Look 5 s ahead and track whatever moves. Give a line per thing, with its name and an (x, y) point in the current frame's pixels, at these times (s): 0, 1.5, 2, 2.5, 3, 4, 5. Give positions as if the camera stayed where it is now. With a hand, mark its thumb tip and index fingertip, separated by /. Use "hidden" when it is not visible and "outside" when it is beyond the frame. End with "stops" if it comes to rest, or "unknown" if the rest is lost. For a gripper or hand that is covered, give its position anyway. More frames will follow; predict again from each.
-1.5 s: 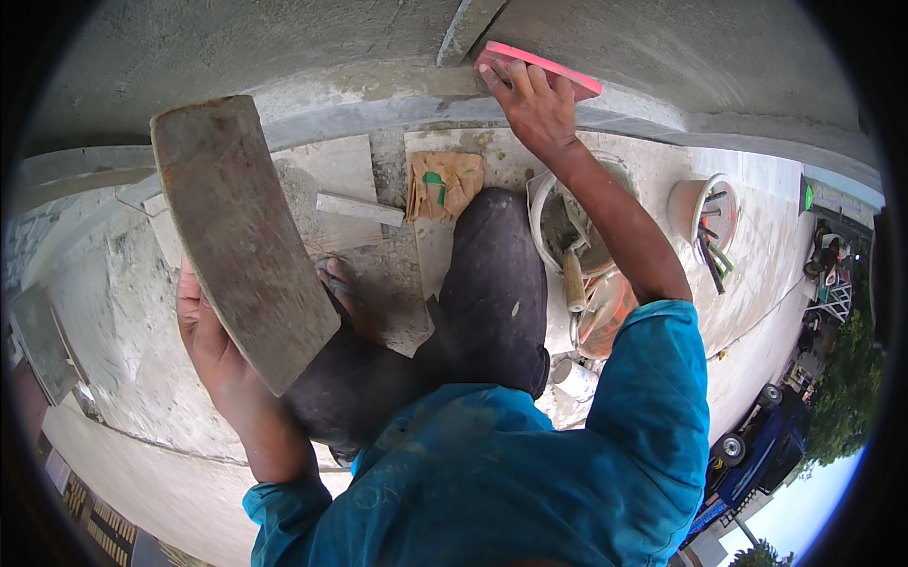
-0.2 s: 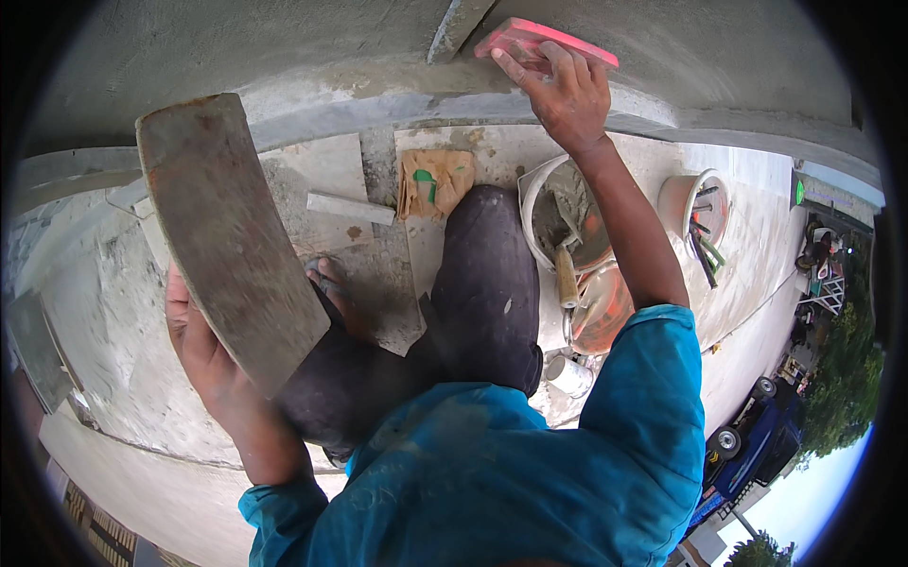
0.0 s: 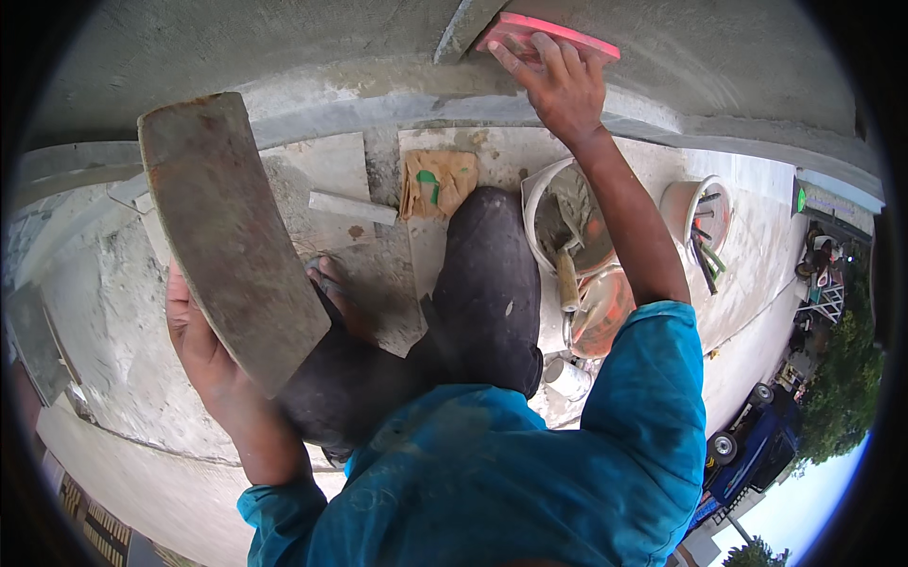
large gray cement-stained float: (230, 241) (224, 242) (225, 243) (226, 243) (314, 205) (262, 200) (270, 203)
small pink float: (548, 41) (553, 67) (561, 67) (585, 56) (496, 204) (550, 46) (536, 70)
left hand: (198, 277)/(205, 231) (196, 274)/(201, 233) (197, 277)/(201, 231) (200, 271)/(204, 222) (289, 269)/(285, 186) (250, 258)/(243, 196) (258, 256)/(243, 192)
right hand: (533, 68)/(493, 45) (538, 92)/(504, 70) (541, 88)/(511, 63) (566, 75)/(534, 49) (511, 196)/(496, 126) (529, 68)/(505, 43) (520, 89)/(491, 68)

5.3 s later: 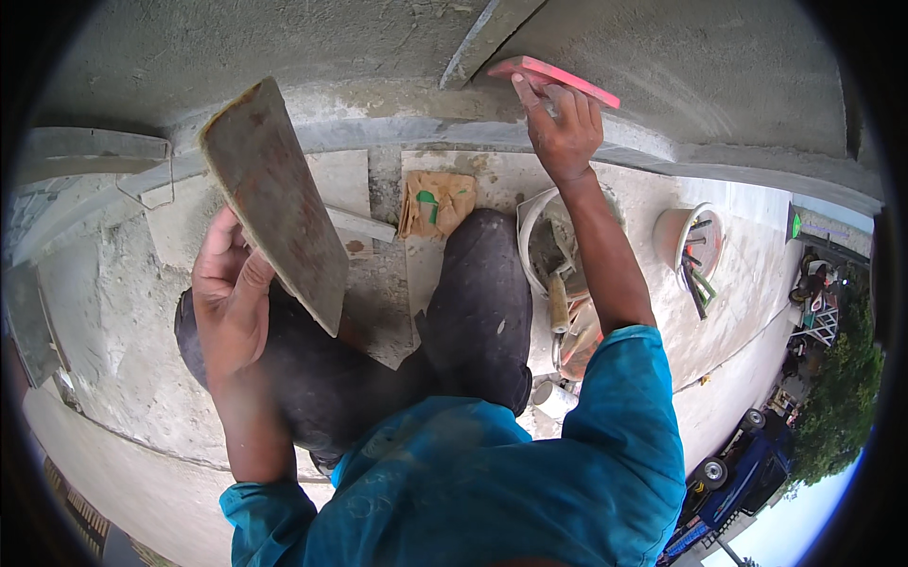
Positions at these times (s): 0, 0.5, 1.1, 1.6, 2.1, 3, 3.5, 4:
small pink float: (553, 82) (547, 87) (563, 78) (572, 67) (552, 73) (602, 55) (572, 48) (538, 55)
right hand: (534, 99)/(517, 77) (529, 104)/(508, 83) (548, 98)/(530, 76) (557, 84)/(540, 61) (538, 97)/(515, 71) (584, 72)/(576, 48) (559, 63)/(598, 47) (527, 61)/(557, 49)

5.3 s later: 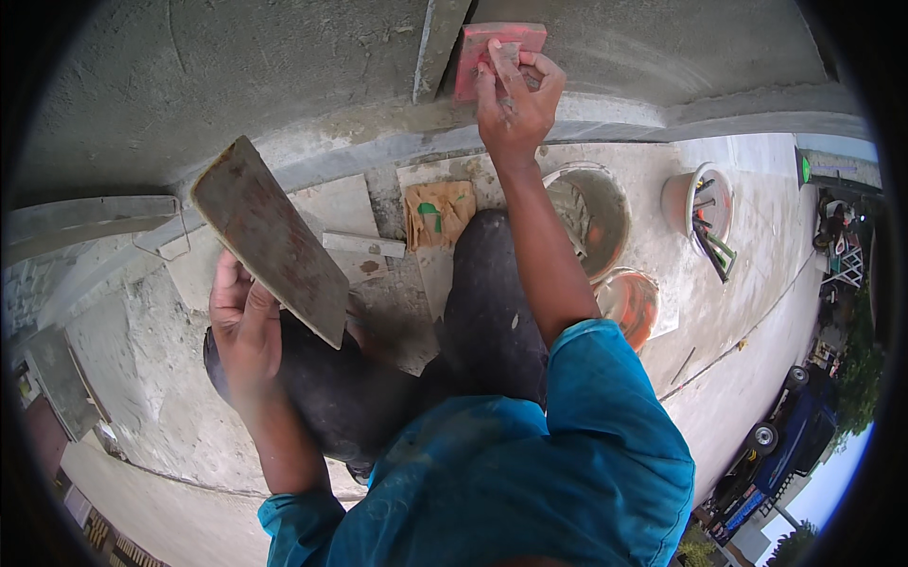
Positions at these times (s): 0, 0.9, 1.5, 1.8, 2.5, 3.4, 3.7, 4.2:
large gray cement-stained float: (271, 241) (283, 223) (401, 241) (549, 285) (594, 315) (604, 317) (624, 311) (633, 324)
small pink float: (499, 61) (598, 250) (618, 314) (604, 308) stops
wooden-handled paintbrush: hidden hidden (593, 341) (591, 336) (643, 344) (634, 342) (642, 339) (655, 335)
left hand: (263, 280)/(247, 229) (265, 253)/(257, 207) (372, 223)/(388, 208) (531, 270)/(549, 274) (600, 298)/(601, 302) (607, 303)/(609, 309) (633, 294)/(633, 294) (650, 309)/(657, 304)

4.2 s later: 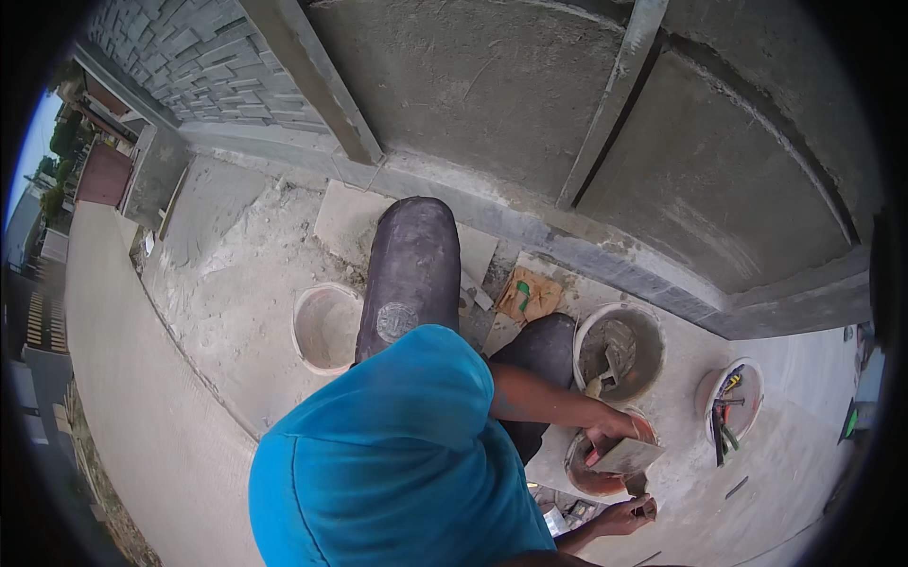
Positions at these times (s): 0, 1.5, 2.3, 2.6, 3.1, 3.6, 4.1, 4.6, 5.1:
large gray cement-stained float: (626, 456) (560, 257) (573, 244) (576, 241) (581, 232) (587, 226) (584, 222) (602, 193) (614, 182)
wooden-handled paintbrush: (637, 490) (616, 448) stops
left hand: (647, 447)/(654, 452) (562, 245)/(564, 234) (575, 229)/(576, 221) (577, 225)/(579, 217) (583, 214)/(584, 206) (589, 202)/(592, 194) (582, 215)/(581, 196) (595, 194)/(599, 174) (607, 182)/(614, 160)
right hand: (651, 495)/(650, 500) (552, 348)/(553, 342) stops

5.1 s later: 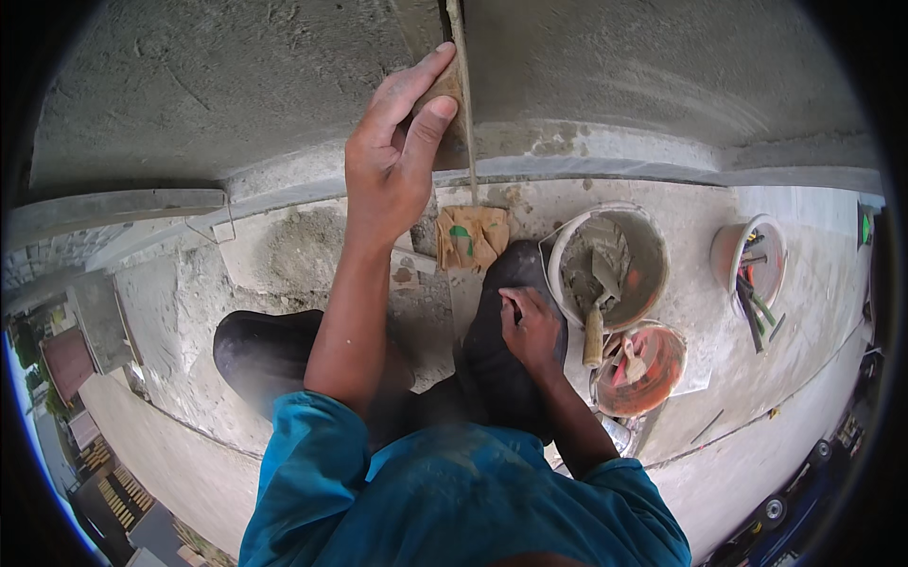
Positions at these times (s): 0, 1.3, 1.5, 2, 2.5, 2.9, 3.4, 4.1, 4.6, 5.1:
large gray cement-stained float: (461, 92) (464, 126) (464, 129) (464, 138) (464, 143) (463, 157) (438, 266) (408, 264) (436, 274) (453, 282)
wooden-handled paintbrush: (633, 364) (633, 364) (633, 364) (633, 364) (633, 364) (633, 364) (633, 364) (633, 364) (628, 343) (669, 373)
left hand: (447, 103)/(441, 55) (449, 124)/(448, 85) (450, 127)/(447, 90) (451, 135)/(448, 101) (453, 141)/(450, 110) (453, 156)/(451, 129) (416, 256)/(429, 231) (410, 253)/(423, 225) (436, 264)/(444, 233) (437, 263)/(456, 249)
right hand: (508, 303)/(505, 294) (508, 302)/(505, 293) (507, 303)/(504, 294) (507, 303)/(504, 294) (507, 302)/(504, 293) (506, 302)/(504, 293) (511, 301)/(511, 294) (636, 382)/(638, 387) (629, 347)/(646, 337) (628, 359)/(637, 359)

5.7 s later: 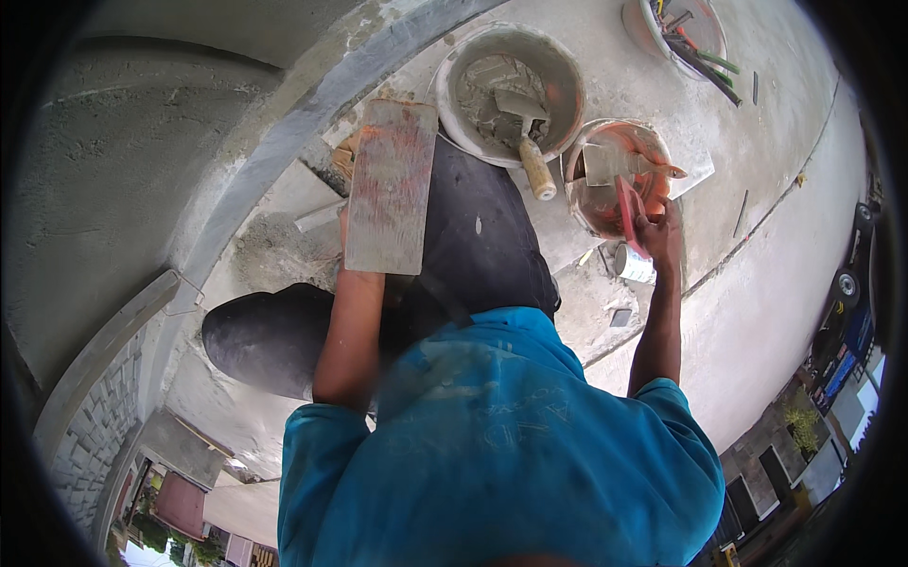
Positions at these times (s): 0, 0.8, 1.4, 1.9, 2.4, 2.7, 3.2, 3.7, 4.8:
large gray cement-stained float: (390, 187) (350, 213) (360, 207) (397, 168) (397, 156) (375, 160) (334, 162) (461, 124) (258, 253)
small pink float: (631, 218) (536, 94) (539, 87) (481, 123) (529, 110) (451, 58) (416, 85) (580, 115) (453, 59)
left hand: (357, 182)/(377, 158) (319, 224)/(331, 201) (330, 218)/(345, 194) (360, 158)/(386, 124) (359, 146)/(387, 109) (329, 169)/(353, 134) (293, 171)/(307, 133) (422, 99)/(446, 85) (240, 287)/(250, 248)
right hand: (642, 220)/(652, 202) (527, 75)/(524, 78) (524, 74)/(523, 78) (517, 139)/(489, 94) (566, 121)/(519, 85) (508, 66)/(441, 39) (433, 64)/(394, 31) (583, 95)/(579, 63) (466, 46)/outside

